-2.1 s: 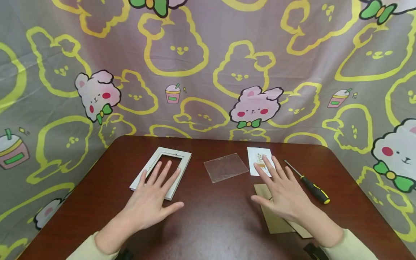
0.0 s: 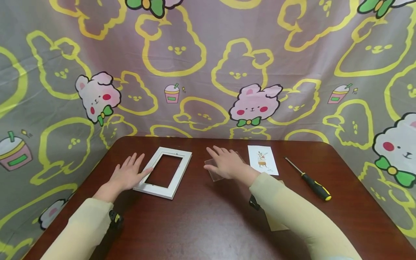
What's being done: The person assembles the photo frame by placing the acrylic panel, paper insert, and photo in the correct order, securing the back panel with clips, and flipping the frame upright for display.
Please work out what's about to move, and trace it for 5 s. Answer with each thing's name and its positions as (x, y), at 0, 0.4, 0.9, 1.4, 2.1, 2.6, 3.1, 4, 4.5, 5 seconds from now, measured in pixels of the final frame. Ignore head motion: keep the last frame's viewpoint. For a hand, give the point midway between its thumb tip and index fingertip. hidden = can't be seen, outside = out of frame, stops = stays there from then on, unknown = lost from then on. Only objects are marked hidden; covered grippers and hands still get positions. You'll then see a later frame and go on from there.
white photo frame: (163, 171) (163, 171) (163, 171) (163, 171) (164, 171) (164, 171) (165, 169) (187, 155) (206, 164) (221, 190)
left hand: (147, 162) (144, 161) (146, 161) (149, 162) (151, 165) (151, 166) (151, 168) (171, 153) (186, 162) (199, 183)
right hand: (205, 158) (197, 153) (191, 156) (183, 170) (181, 168) (180, 172) (181, 171) (204, 152) (222, 159) (236, 183)

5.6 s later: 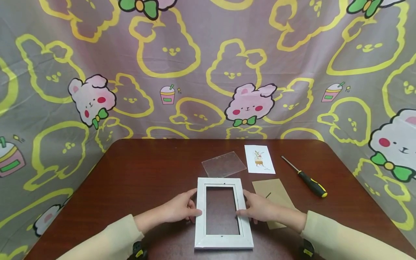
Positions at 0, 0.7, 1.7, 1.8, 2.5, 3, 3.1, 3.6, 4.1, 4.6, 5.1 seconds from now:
left hand: (200, 200) (198, 205) (196, 187) (198, 184) (202, 185) stops
right hand: (236, 206) (235, 205) (238, 176) (238, 171) (234, 158) (225, 166) (224, 166) (224, 165) (226, 164) stops

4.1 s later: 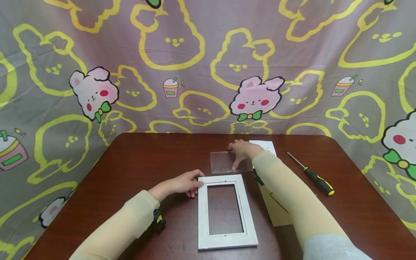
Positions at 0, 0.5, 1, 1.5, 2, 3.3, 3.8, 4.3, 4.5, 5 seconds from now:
clear acrylic panel: (231, 161) (232, 161) (233, 161) (233, 160) (233, 160) (233, 158) (233, 154) (236, 139) (243, 137) (248, 148)
right hand: (230, 160) (233, 159) (233, 158) (234, 158) (234, 158) (234, 156) (237, 147) (244, 130) (252, 129) (260, 141)

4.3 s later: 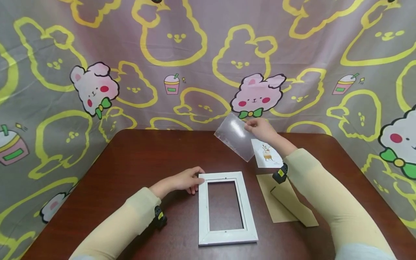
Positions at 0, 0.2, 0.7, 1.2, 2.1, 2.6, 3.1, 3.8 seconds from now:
clear acrylic panel: (237, 136) (244, 135) (249, 146) (237, 181) (226, 204) stops
right hand: (245, 128) (253, 126) (261, 138) (250, 176) (238, 197) (237, 197) (236, 197) (238, 195)

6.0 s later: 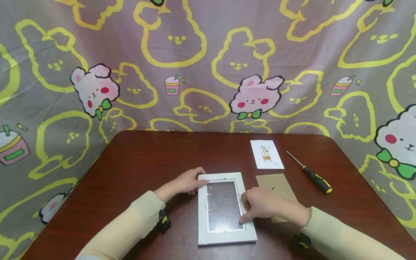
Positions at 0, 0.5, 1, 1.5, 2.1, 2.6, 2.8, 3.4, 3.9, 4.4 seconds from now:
white photo frame: (224, 207) (224, 207) (224, 206) (224, 202) (224, 194) (224, 188) stops
clear acrylic panel: (224, 207) (224, 206) (224, 206) (224, 202) (224, 194) (224, 188) stops
left hand: (207, 180) (207, 179) (206, 182) (207, 180) (208, 174) (208, 169) stops
right hand: (245, 218) (243, 216) (243, 214) (242, 209) (242, 201) (241, 195) (241, 194) (256, 152) (273, 146) (271, 150)

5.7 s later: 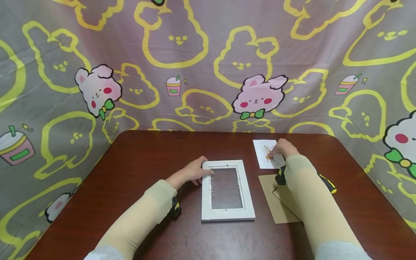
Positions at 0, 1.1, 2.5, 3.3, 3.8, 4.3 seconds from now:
white picture card with cartoon animal: (269, 154) (269, 152) (270, 149) (263, 137) (255, 144) (241, 165)
right hand: (273, 153) (273, 154) (280, 147) (274, 136) (262, 138) (250, 159)

